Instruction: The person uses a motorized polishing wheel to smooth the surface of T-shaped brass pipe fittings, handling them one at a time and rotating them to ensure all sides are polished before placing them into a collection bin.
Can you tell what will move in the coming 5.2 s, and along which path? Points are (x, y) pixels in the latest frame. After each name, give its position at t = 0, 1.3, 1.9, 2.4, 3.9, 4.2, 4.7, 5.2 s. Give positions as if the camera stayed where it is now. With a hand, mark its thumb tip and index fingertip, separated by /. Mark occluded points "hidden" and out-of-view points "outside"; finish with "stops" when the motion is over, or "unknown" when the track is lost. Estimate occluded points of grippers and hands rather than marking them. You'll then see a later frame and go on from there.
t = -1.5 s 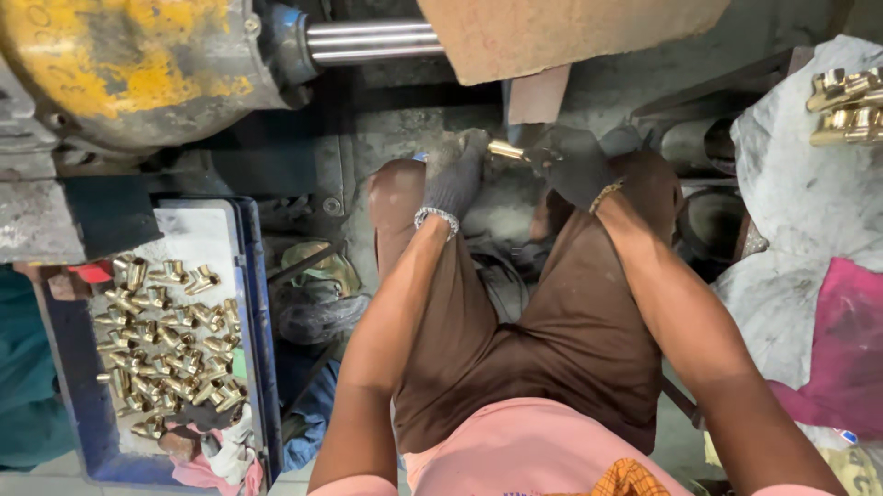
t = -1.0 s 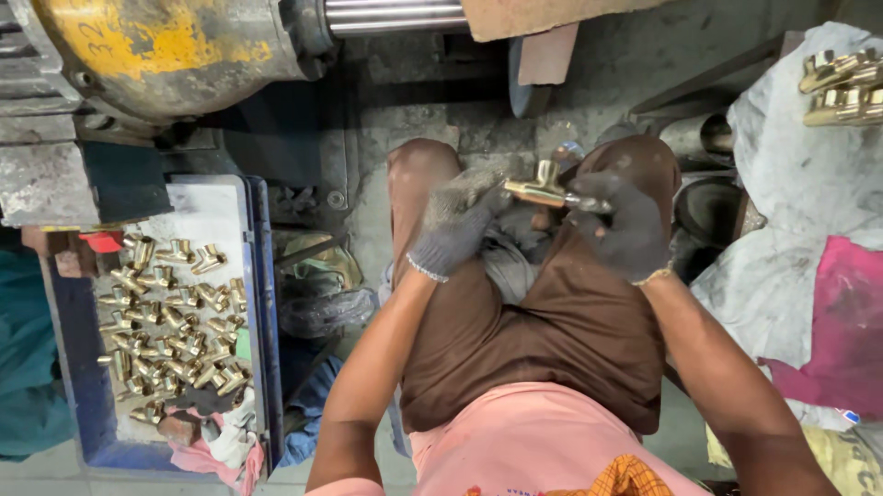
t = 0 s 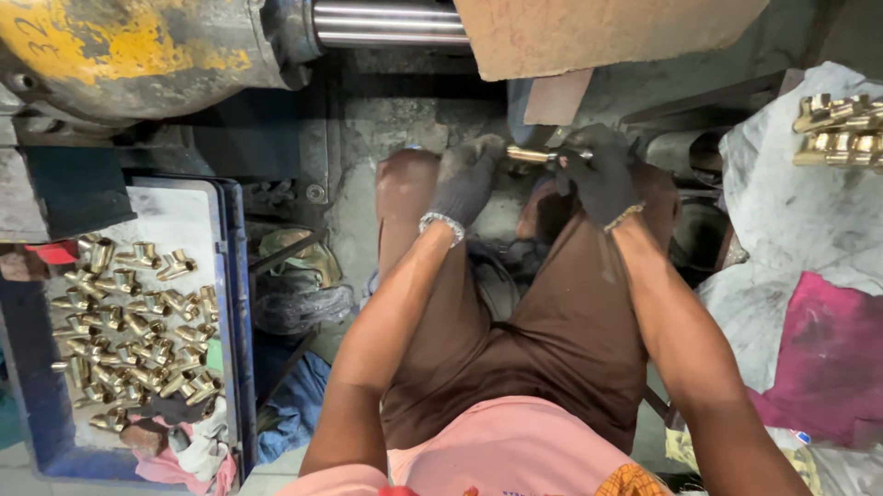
brass T-shaped pipe fitting: (528, 156) (502, 159) (506, 156) (516, 174) (561, 279) (813, 206) outside outside
short steel rod: (573, 156) (533, 155) (541, 157) (560, 180) (580, 284) (741, 247) outside outside
left hand: (498, 144)/(503, 154) (474, 144)/(472, 153) (475, 142)/(479, 154) (492, 152)/(501, 163) (554, 304)/(559, 233) (498, 245)/(487, 187) (346, 235)/(309, 197) (333, 242)/(304, 214)
right hand: (562, 157)/(570, 146) (549, 144)/(543, 166) (563, 140)/(546, 154) (559, 182)/(561, 165) (580, 290)/(582, 281) (834, 218)/(827, 221) outside outside

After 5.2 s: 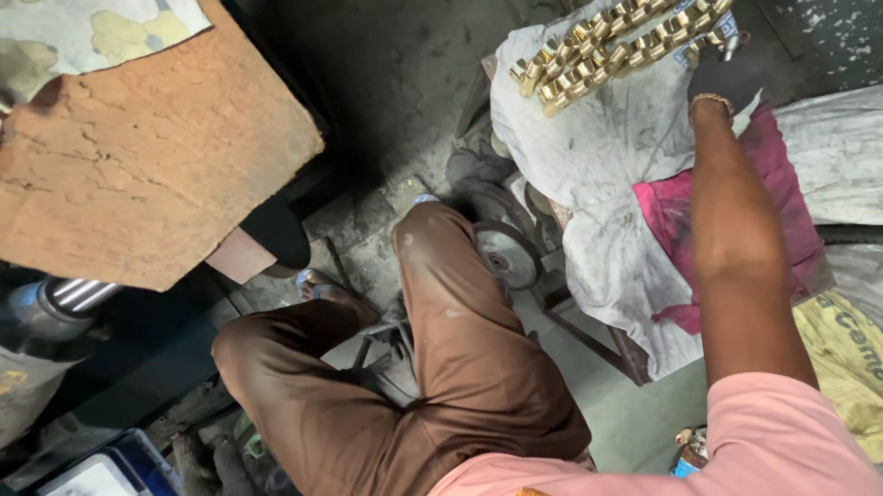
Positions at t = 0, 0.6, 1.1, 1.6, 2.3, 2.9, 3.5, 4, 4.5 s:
brass T-shaped pipe fitting: hidden hidden hidden hidden outside (372, 335) (378, 241) (375, 258) (361, 259)
short steel rod: (730, 47) (564, 154) (415, 249) (381, 270) (388, 356) (402, 359) (397, 219) (417, 269) (375, 266)
left hand: (237, 448)/(207, 438) (239, 481)/(235, 468) outside outside outside (349, 331)/(370, 318) (358, 263)/(355, 237) (353, 264)/(368, 267) (336, 254)/(357, 262)
right hand: (709, 32)/(734, 42) (717, 70)/(711, 80) (410, 267)/(413, 259) (379, 285)/(381, 282) (370, 362)/(361, 350) (372, 358)/(349, 352) (376, 234)/(378, 236) (391, 260)/(385, 259) (359, 261)/(340, 251)

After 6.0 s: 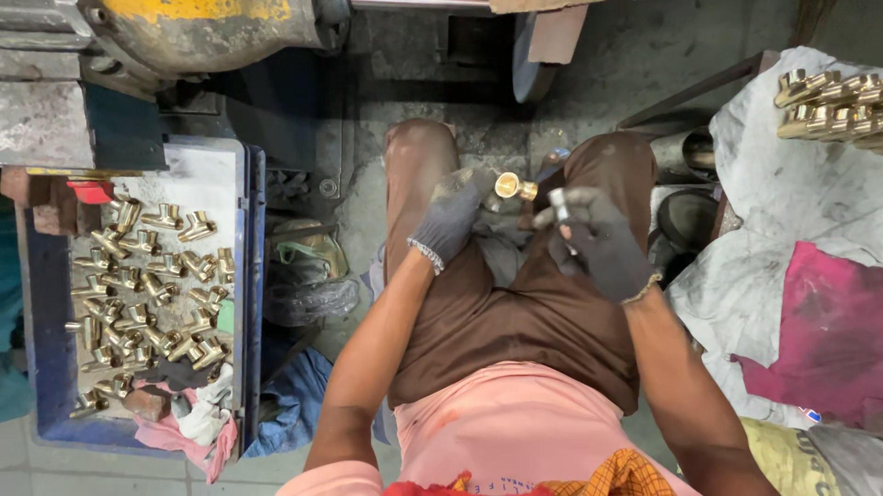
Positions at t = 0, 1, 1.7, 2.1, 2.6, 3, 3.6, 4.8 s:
brass T-shaped pipe fitting: (515, 187) (511, 107) (527, 141) (534, 138) (519, 108) (515, 114) (525, 186) (512, 119)
short steel rod: (560, 209) (548, 111) (561, 147) (559, 138) (556, 128) (553, 121) (569, 215) (550, 118)
left hand: (483, 180)/(494, 193) (487, 108)/(493, 115) (505, 140)/(511, 117) (512, 146)/(513, 119) (497, 105)/(497, 82) (494, 99)/(496, 115) (489, 186)/(500, 161) (483, 99)/(489, 115)
right hand: (564, 221)/(561, 200) (547, 105)/(553, 103) (554, 167)/(553, 152) (543, 139)/(543, 121) (537, 132)/(542, 119) (537, 120)/(540, 114) (543, 220)/(559, 198) (549, 120)/(554, 109)

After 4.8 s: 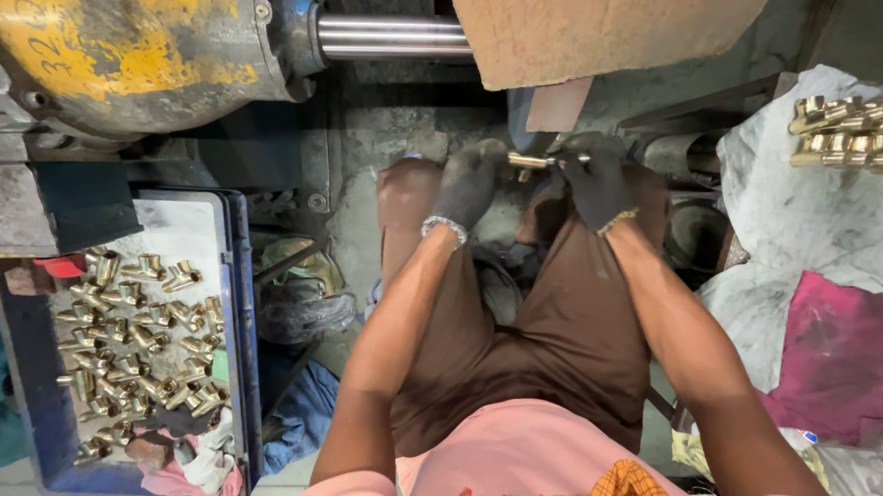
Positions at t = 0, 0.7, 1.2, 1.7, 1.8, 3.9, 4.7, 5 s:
brass T-shaped pipe fitting: (527, 163) (516, 164) (512, 157) (517, 261) (513, 271) hidden hidden hidden
brass T-shaped pipe fitting: (152, 317) (152, 317) (152, 317) hidden hidden hidden hidden (162, 274)
short steel rod: (568, 160) (549, 160) (544, 153) (570, 264) (596, 274) hidden (582, 179) (607, 222)
left hand: (496, 147)/(502, 160) (493, 148)/(491, 163) (489, 138)/(488, 145) (495, 250)/(496, 226) (488, 267)/(492, 243) (226, 324)/(199, 316) (159, 302)/(86, 298) (185, 295)/(179, 281)
right hand: (567, 161)/(573, 151) (563, 143)/(554, 151) (555, 131)/(551, 155) (589, 264)/(578, 266) (601, 306)/(603, 271) (673, 205)/(686, 197) (557, 193)/(571, 191) (575, 212)/(581, 222)

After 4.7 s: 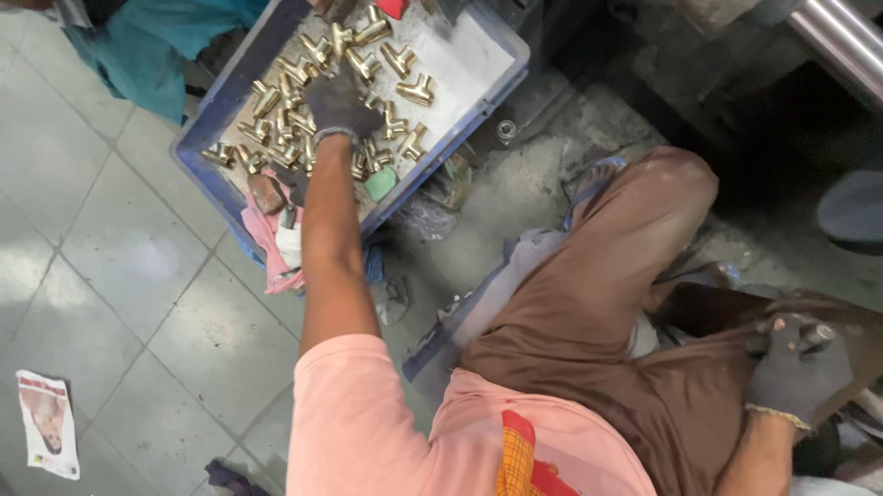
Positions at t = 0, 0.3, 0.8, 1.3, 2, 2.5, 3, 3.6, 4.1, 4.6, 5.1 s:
brass T-shaped pipe fitting: hidden (452, 107) outside outside (876, 360) outside (848, 289) (817, 398) (841, 415) (841, 381) (866, 328)
short steel rod: (820, 335) (792, 379) (870, 435) (873, 333) outside (867, 324) (822, 328) (781, 408) (786, 420) (825, 408) (870, 361)
left hand: (377, 111)/(337, 59) (451, 136)/(447, 119) (831, 374)/(838, 360) (859, 278)/(844, 294) (792, 316)/(777, 312) (842, 267)/(810, 284) (806, 266)/(785, 275) (805, 360)/(805, 362) (797, 360)/(796, 363) (790, 329)/(779, 328) (827, 279)/(829, 281)
right hand: (782, 324)/(793, 333) (769, 348)/(762, 358) (839, 392)/outside (865, 308)/(857, 306) (852, 390)/(882, 361) (855, 309)/(882, 294) (841, 281)/(826, 284) (794, 383)/(756, 371) (828, 393)/(788, 370) (819, 413)/(833, 391) (861, 364)/outside

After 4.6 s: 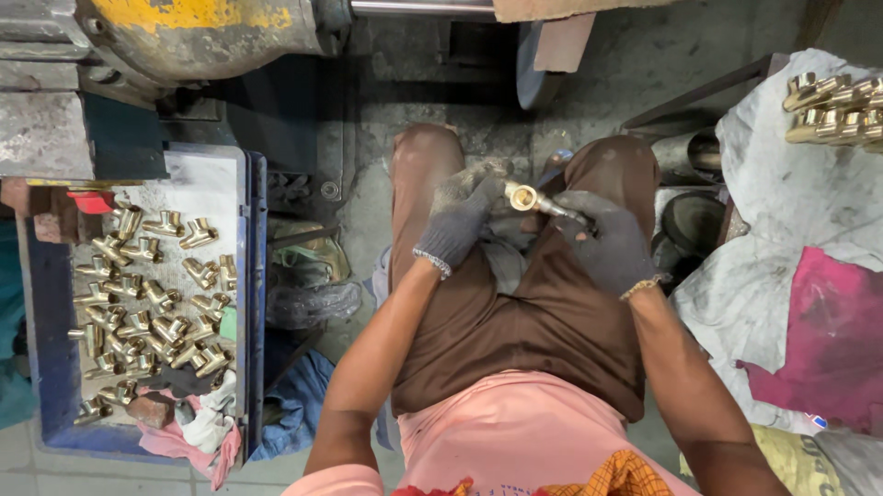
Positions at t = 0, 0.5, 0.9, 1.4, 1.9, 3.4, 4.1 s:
brass T-shaped pipe fitting: (524, 197) (518, 152) (517, 117) (509, 117) (534, 184) (524, 181) (518, 119)
short steel rod: (567, 214) (561, 159) (553, 124) (537, 125) hidden (573, 204) (557, 123)
left hand: (496, 184)/(501, 187) (497, 130)/(508, 128) (527, 130)/(508, 118) (488, 95)/(493, 116) (510, 185)/(518, 152) (496, 181)/(503, 159) (491, 106)/(494, 114)
right hand: (566, 221)/(561, 198) (558, 166)/(567, 151) (548, 124)/(556, 114) (550, 111)/(547, 127) (551, 192)/(550, 176) (560, 209)/(571, 189) (549, 127)/(561, 117)

